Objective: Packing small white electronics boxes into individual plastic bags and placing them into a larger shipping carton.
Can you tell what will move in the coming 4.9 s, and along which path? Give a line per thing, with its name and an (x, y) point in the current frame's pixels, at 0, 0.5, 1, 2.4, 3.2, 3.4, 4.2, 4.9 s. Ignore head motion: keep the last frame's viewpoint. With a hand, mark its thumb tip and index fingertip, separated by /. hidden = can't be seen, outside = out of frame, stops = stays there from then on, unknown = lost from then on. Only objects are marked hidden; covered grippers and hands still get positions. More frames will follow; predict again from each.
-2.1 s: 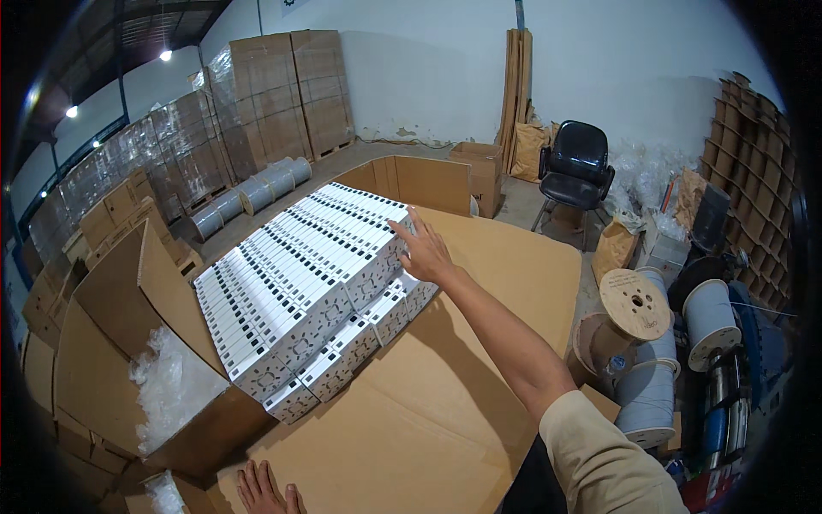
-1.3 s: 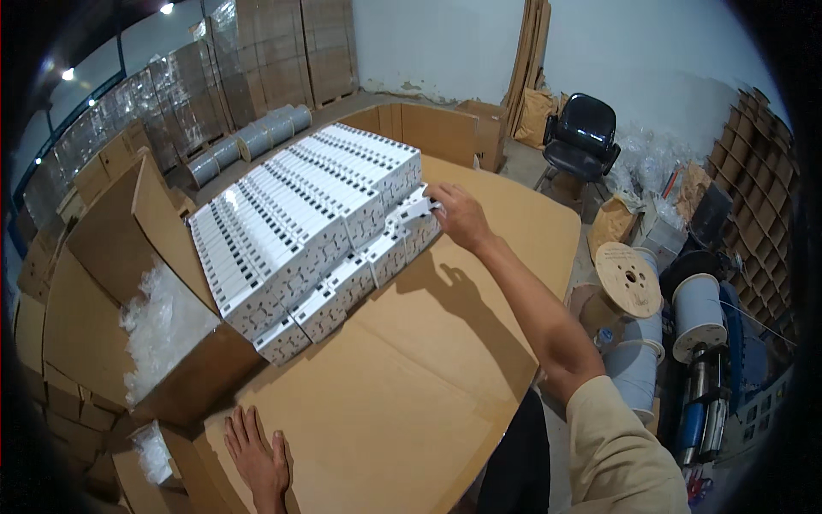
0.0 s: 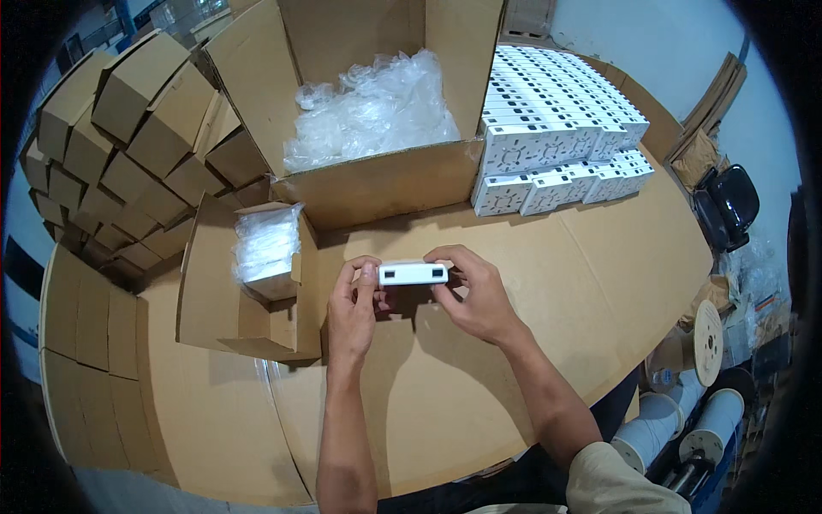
small white electronics box: (412, 274) (414, 256) (418, 266) stops
clear plastic bag: hidden hidden hidden hidden (323, 79) (311, 56) (436, 311) (434, 311)
left hand: (368, 264)/(379, 264) (393, 281)/(384, 260) (394, 293)/(386, 264) (317, 102)/(312, 95) (309, 84)/(311, 80) (307, 63)/(305, 55) (430, 327)/(427, 302) (401, 314)/(397, 295)
right hand: (439, 283)/(432, 261) (444, 273)/(449, 247) (451, 281)/(446, 252) (462, 262)/(459, 244) (459, 258)/(458, 251) (460, 256)/(457, 248) (459, 296)/(456, 289) (463, 300)/(470, 295)

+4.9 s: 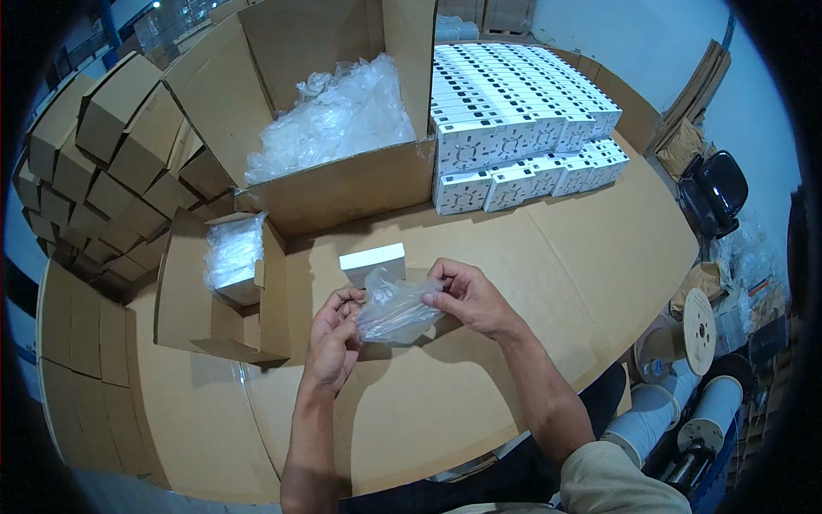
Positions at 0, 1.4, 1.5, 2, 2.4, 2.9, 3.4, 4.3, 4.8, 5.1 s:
clear plastic bag: (396, 310) (376, 308) (372, 312) (391, 314) (379, 315) (414, 290) (384, 328) (388, 323) (396, 320) (402, 333)
left hand: (364, 313)/(360, 295) (339, 290)/(353, 287) (320, 294)/(337, 292) (344, 296)/(354, 294) (324, 293)/(337, 297) (373, 302)/(371, 306) (342, 293)/(348, 296) (345, 294)/(342, 292) (402, 320)/(380, 299) (407, 321)/(387, 303)
right hand: (423, 298)/(430, 293) (403, 293)/(410, 289) (397, 304)/(408, 295) (433, 265)/(422, 273) (419, 282)/(418, 297) (458, 259)/(451, 275) (410, 291)/(411, 304) (418, 281)/(418, 300) (444, 262)/(443, 249) (413, 304)/(410, 284)

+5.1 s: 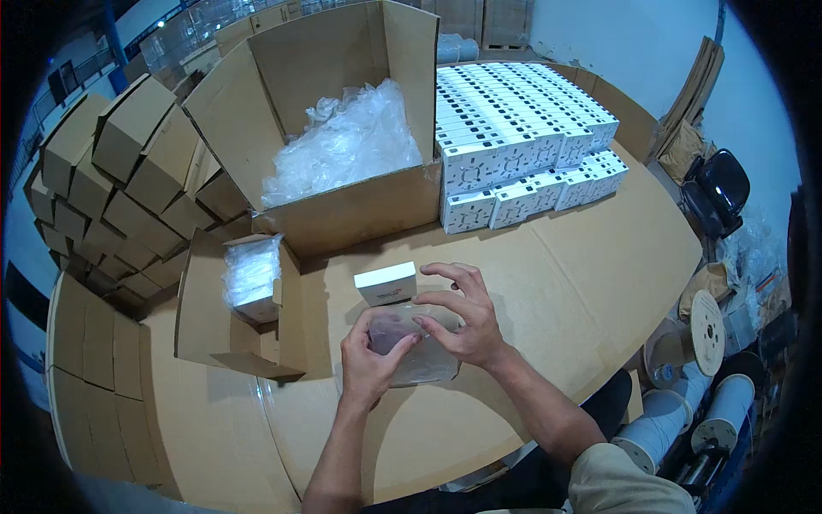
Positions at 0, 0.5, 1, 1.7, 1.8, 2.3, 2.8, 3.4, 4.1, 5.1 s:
small white electronics box: (385, 283) (385, 283) (385, 283) (385, 283) (385, 283) (385, 283) (385, 283) (445, 221) (434, 240) (411, 278)
clear plastic bag: (414, 347) (405, 345) (401, 351) (411, 330) (411, 330) (402, 325) (403, 325) (400, 324) (395, 325) (404, 329)
right hand: (423, 319)/(420, 300) (421, 327)/(424, 317) (408, 330)/(404, 318) (442, 259)/(431, 256) (463, 245)/(452, 238) (432, 282)/(415, 247) (407, 302)/(399, 263) (459, 245)/(478, 221) (456, 261)/(477, 229) (440, 278)/(453, 256)

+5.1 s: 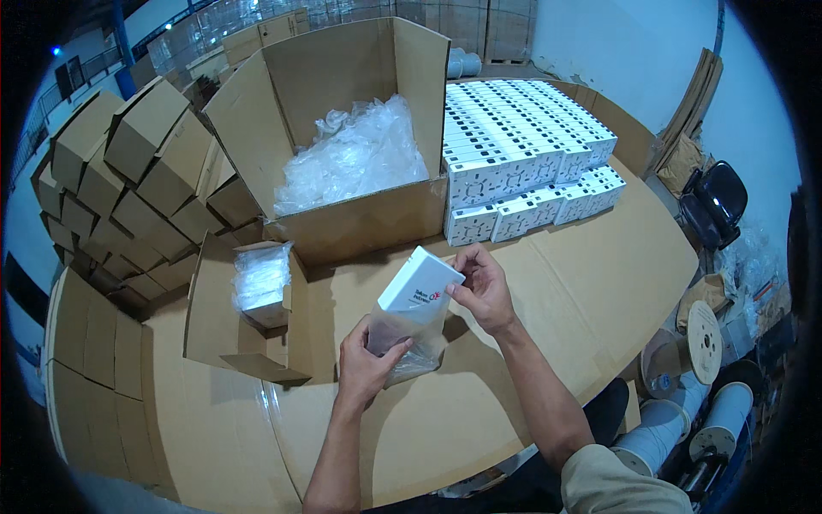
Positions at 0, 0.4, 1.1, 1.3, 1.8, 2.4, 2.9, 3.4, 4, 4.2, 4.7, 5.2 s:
small white electronics box: (419, 287) (419, 296) (405, 320) (382, 308) (386, 316) (394, 334) (391, 319) (395, 319) stops
clear plastic bag: (408, 337) (409, 341) (407, 356) (396, 349) (394, 343) (394, 328) (390, 317) (391, 314) (396, 320) stops
left hand: (409, 342)/(394, 323) (411, 339)/(396, 322) (394, 325)/(393, 319) (374, 315)/(373, 312) (364, 311)/(369, 308) (349, 311)/(366, 296) (339, 307)/(358, 283) (386, 316)/(377, 301) (375, 310)/(372, 310) (373, 309)/(364, 315) (373, 309)/(359, 309) (371, 313)/(351, 306)
right hand: (445, 287)/(457, 267) (444, 292)/(454, 274) (427, 305)/(425, 286) (417, 311)/(414, 294) (401, 300)/(392, 293) (414, 289)/(395, 290) (401, 324)/(406, 262) (410, 315)/(404, 283) (416, 306)/(419, 306) (416, 304)/(424, 305) (416, 325)/(403, 311) (414, 323)/(407, 305)

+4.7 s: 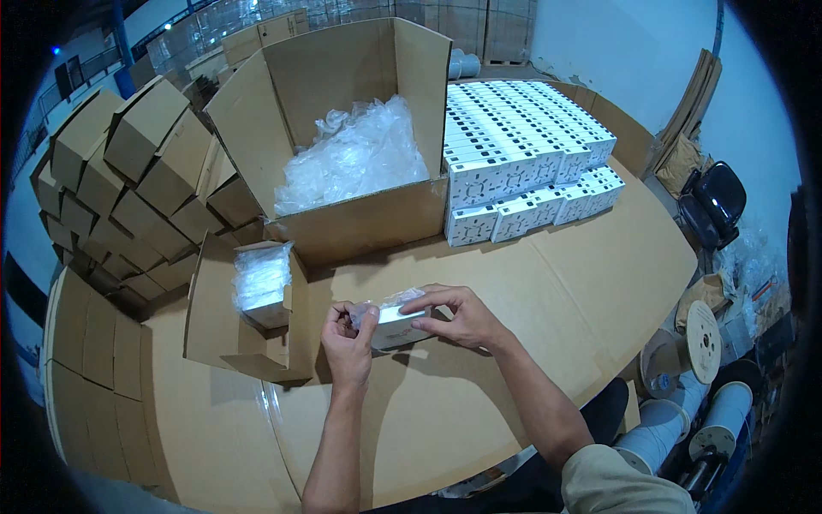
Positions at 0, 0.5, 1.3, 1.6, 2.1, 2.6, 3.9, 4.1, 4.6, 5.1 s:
small white electronics box: (399, 325) (401, 323) (396, 324) (393, 326) (384, 293) (261, 292) (261, 325) stops
clear plastic bag: (396, 323) (396, 323) (394, 324) (392, 326) (381, 292) (257, 291) (259, 324) stops
left hand: (374, 309)/(360, 309) (372, 313)/(352, 306) (397, 327)/(383, 309) (400, 329)/(386, 313) (392, 379)/(357, 343) (398, 447)/(370, 418) (395, 444)/(372, 414) (390, 430)/(371, 399) (400, 344)/(386, 311) (404, 314)/(390, 285)
right hand: (417, 325)/(405, 311) (415, 323)/(408, 305) (417, 322)/(409, 302) (419, 325)/(411, 305) (410, 295)/(407, 280) (299, 294)/(300, 283) (287, 319)/(278, 301) (308, 318)/(297, 274) (535, 229)/(541, 189) (570, 186)/(577, 151)

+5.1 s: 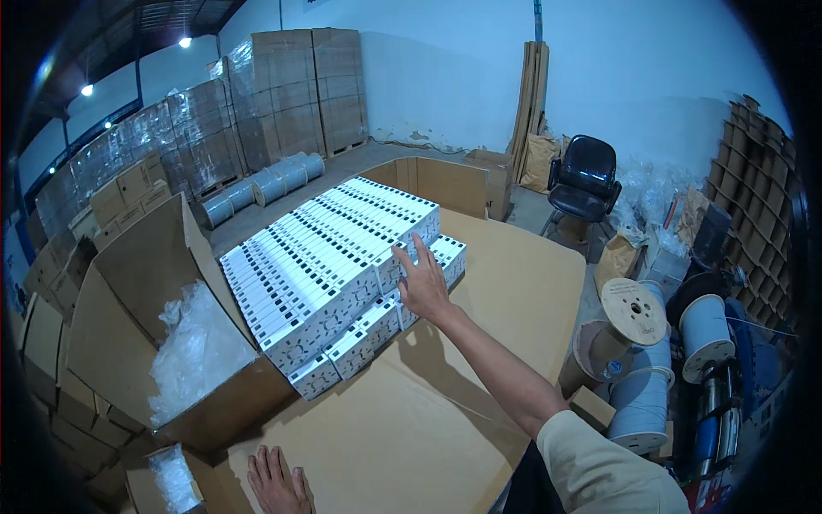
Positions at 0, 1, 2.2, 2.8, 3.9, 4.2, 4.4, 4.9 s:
small white electronics box: (394, 267) (379, 340) (259, 455) (277, 463) stops
left hand: (298, 470)/(275, 449) (296, 478)/(276, 456) (264, 478)/(243, 462) (274, 482)/(260, 471) (205, 352)/(197, 348) (218, 334)/(210, 333) (203, 323)/(199, 327) (163, 299)/(159, 307)
right hand: (403, 282)/(395, 246) (399, 344)/(388, 328) (296, 462)/(289, 450) (308, 462)/(295, 442) (324, 443)/(308, 427) stops

